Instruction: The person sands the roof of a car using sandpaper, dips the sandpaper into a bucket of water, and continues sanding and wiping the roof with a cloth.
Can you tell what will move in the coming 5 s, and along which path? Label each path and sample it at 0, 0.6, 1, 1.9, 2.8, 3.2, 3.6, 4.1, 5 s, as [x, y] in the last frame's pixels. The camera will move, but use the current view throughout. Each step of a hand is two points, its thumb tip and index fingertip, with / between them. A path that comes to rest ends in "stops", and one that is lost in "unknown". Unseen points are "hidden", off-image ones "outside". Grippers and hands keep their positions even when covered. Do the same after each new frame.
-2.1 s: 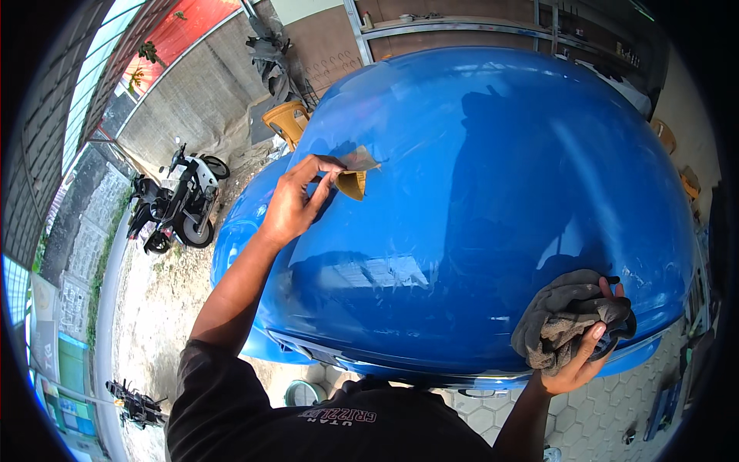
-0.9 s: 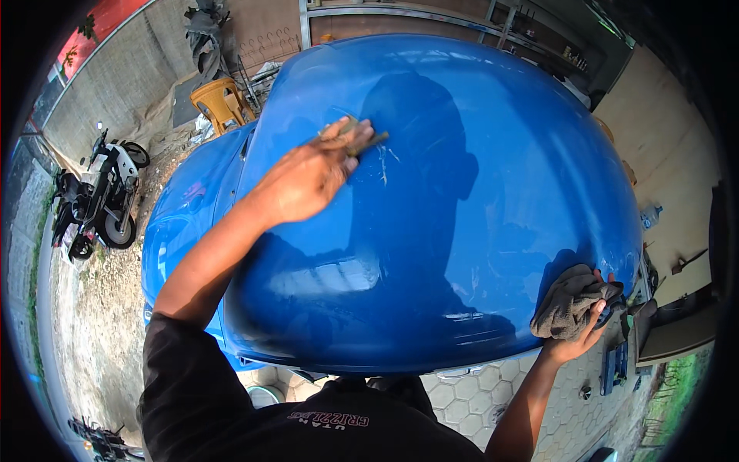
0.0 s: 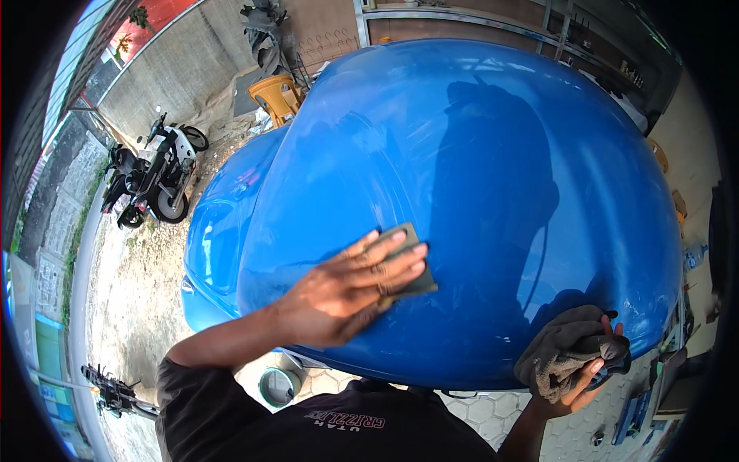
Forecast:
folded grey and yellow sandpaper: [409, 263] [295, 165] [320, 157] [394, 265] [388, 252] [263, 241] [234, 282] [239, 282] [235, 292]
grey and blue wiping cloth: [568, 350] [571, 349] [572, 348] [572, 354] [576, 348] [590, 316] [341, 265] [439, 92] [589, 135]
left hand: [388, 298]/[419, 271] [270, 175]/[291, 187] [304, 168]/[308, 138] [369, 302]/[407, 271] [372, 292]/[400, 263] [240, 273]/[257, 259] [228, 305]/[238, 282] [228, 311]/[234, 283] [221, 325]/[228, 292]
right hand: [608, 364]/[615, 326] [607, 361]/[618, 323] [609, 356]/[618, 319] [612, 367]/[617, 327] [608, 356]/[620, 321] [612, 328]/[622, 283] [337, 297]/[334, 234] [425, 83]/[446, 69] [583, 119]/[596, 116]

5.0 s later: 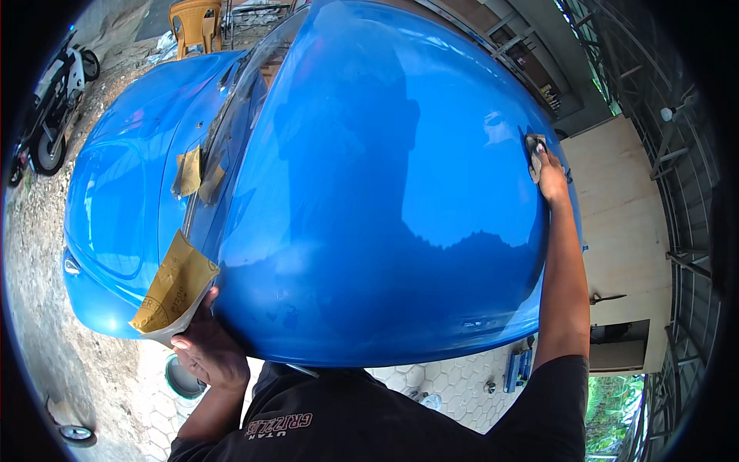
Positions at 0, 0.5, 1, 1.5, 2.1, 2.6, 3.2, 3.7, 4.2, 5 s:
folded grey and yellow sandpaper: [174, 290] [173, 284] [166, 290] [160, 286] [198, 255] [550, 258] [479, 211] [332, 208] [332, 137] [324, 178]
grey and blue wiping cloth: [536, 156] [357, 100] [315, 236] [487, 189] [459, 253] [503, 271] [306, 251] [233, 291] [234, 292] [244, 295]
left hand: [169, 346]/[163, 291] [176, 342]/[163, 288] [171, 344]/[163, 294] [169, 338]/[161, 288] [201, 287]/[180, 251] [487, 291]/[500, 214] [297, 286]/[315, 213] [230, 310]/[219, 260] [233, 315]/[221, 266] [241, 322]/[228, 267]
right hand: [539, 145]/[543, 143] [346, 96]/[348, 64] [322, 255]/[291, 191] [493, 177]/[503, 154] [435, 274]/[470, 210] [526, 247]/[536, 230] [469, 210]/[467, 172] [369, 214]/[305, 181] [352, 174]/[322, 136] [327, 188]/[324, 157]

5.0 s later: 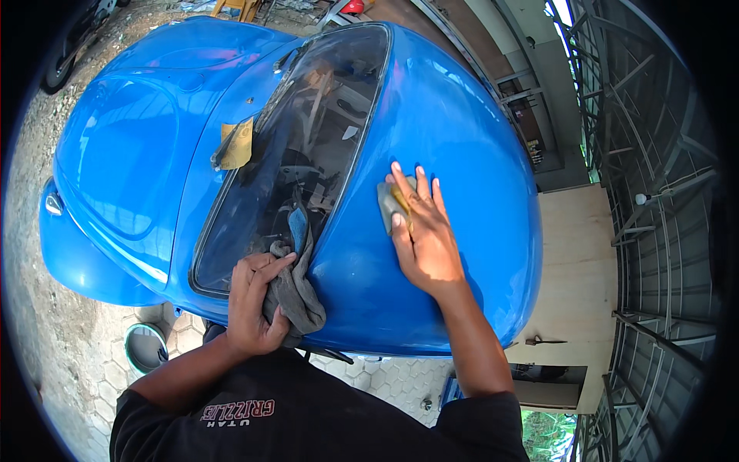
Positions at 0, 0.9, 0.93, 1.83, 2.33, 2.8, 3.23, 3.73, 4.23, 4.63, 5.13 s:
folded grey and yellow sandpaper: [395, 203] [400, 216] [402, 211] [386, 211] [377, 230] [488, 250] [457, 302] [461, 326] [320, 291] [305, 308] [296, 301]
grey and blue wiping cloth: [297, 285] [296, 283] [297, 284] [301, 284] [299, 285] [283, 282] [339, 267] [372, 164] [382, 167] [397, 160] [401, 116]
left hand: [287, 310]/[287, 256] [285, 313]/[290, 260] [286, 313]/[291, 260] [285, 315]/[293, 262] [287, 316]/[295, 264] [274, 304]/[280, 261] [347, 312]/[378, 265] [393, 168]/[403, 134] [391, 186]/[419, 165] [438, 206]/[443, 160] [454, 155]/[455, 123]
right hand: [400, 213]/[396, 186] [388, 219]/[406, 207] [387, 216]/[407, 202] [373, 210]/[403, 192] [367, 224]/[394, 213] [508, 233]/[504, 240] [476, 292]/[471, 294] [455, 331]/[475, 312] [303, 314]/[332, 274] [285, 329]/[311, 291] [286, 324]/[314, 283]

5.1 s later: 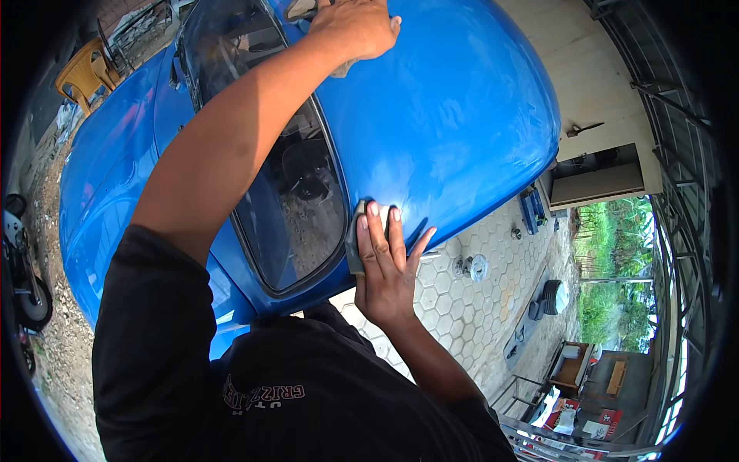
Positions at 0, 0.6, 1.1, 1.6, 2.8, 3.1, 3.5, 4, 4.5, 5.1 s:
folded grey and yellow sandpaper: [359, 240] [369, 244] [364, 213] [371, 223] [512, 229] [524, 218] [443, 223] [417, 199] [387, 223] [381, 220]
grey and blue wiping cloth: [318, 23] [352, 50] [347, 49] [354, 51] [362, 73] [350, 243] [304, 260] [242, 270] [183, 226] [367, 66]
left hand: [395, 20]/outside [410, 16]/outside [402, 13]/outside [407, 14]/outside [424, 120]/[439, 81] [392, 288]/[414, 258] [316, 300]/[326, 283] [238, 273]/[237, 246] [189, 220]/[180, 198] [417, 77]/[443, 61]
right hand: [365, 263]/[362, 216] [360, 274]/[360, 228] [363, 253]/[354, 205] [367, 256]/[364, 208] [532, 243]/[525, 231] [546, 218]/[542, 201] [455, 205]/[460, 191] [393, 186]/[433, 162] [357, 216]/[399, 186] [377, 207]/[390, 208]

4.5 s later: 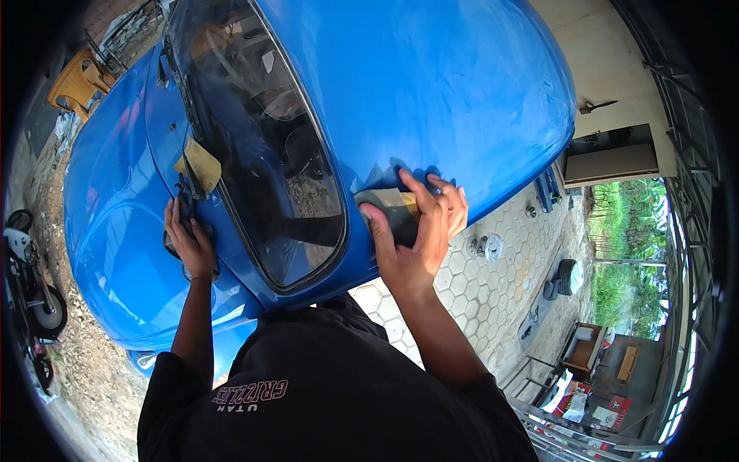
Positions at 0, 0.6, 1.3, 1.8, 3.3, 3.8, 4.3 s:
folded grey and yellow sandpaper: [391, 216] [386, 213] [381, 225] [383, 200] [394, 188] [371, 229] [388, 200]
grey and blue wiping cloth: [185, 225] [359, 42] [380, 29] [388, 24] [379, 21] [368, 22] [372, 18]
left hand: [190, 219]/[179, 197] [417, 50]/[446, 31] [424, 14]/outside [431, 16]/outside [426, 24]/outside [415, 19]/outside [421, 23]/outside
right hand: [359, 209]/[403, 174] [381, 197]/[395, 200] [379, 206]/[392, 209] [380, 183]/[395, 184] [389, 165]/[404, 168] [365, 212]/[377, 214] [374, 182]/[395, 188]

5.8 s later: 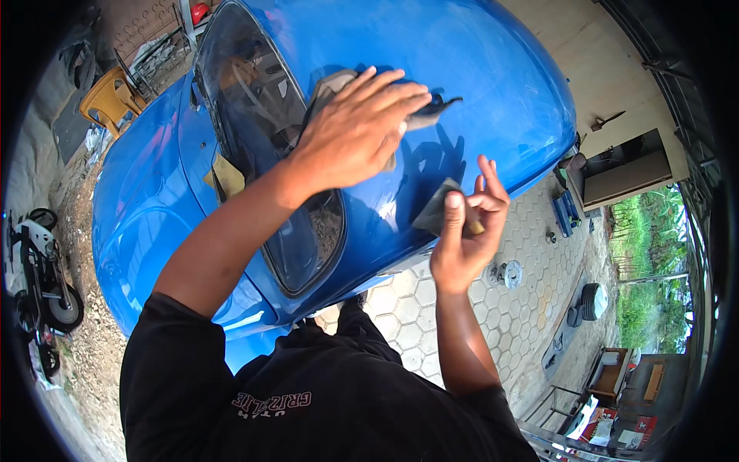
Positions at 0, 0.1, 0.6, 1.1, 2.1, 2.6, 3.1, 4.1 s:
folded grey and yellow sandpaper: [446, 210] [495, 204] [495, 215] [522, 191] [397, 223] [390, 245] [376, 207] [382, 240]
grey and blue wiping cloth: [358, 106] [349, 175] [357, 107] [362, 117] [338, 265] [336, 265] [338, 262] [327, 261]
left hand: [399, 126]/[426, 96] [401, 216]/[435, 183] [405, 97]/[418, 69] [422, 148]/[437, 118] [368, 294]/[383, 277] [370, 296]/[384, 276] [370, 296]/[385, 274] [361, 292]/[374, 274]
right hand: [449, 193]/[465, 199] [516, 187]/[519, 189] [513, 193]/[503, 190] [518, 186]/[523, 170] [412, 214]/[381, 202] [399, 233]/[372, 214] [390, 213]/[370, 191] [401, 241]/[371, 204]

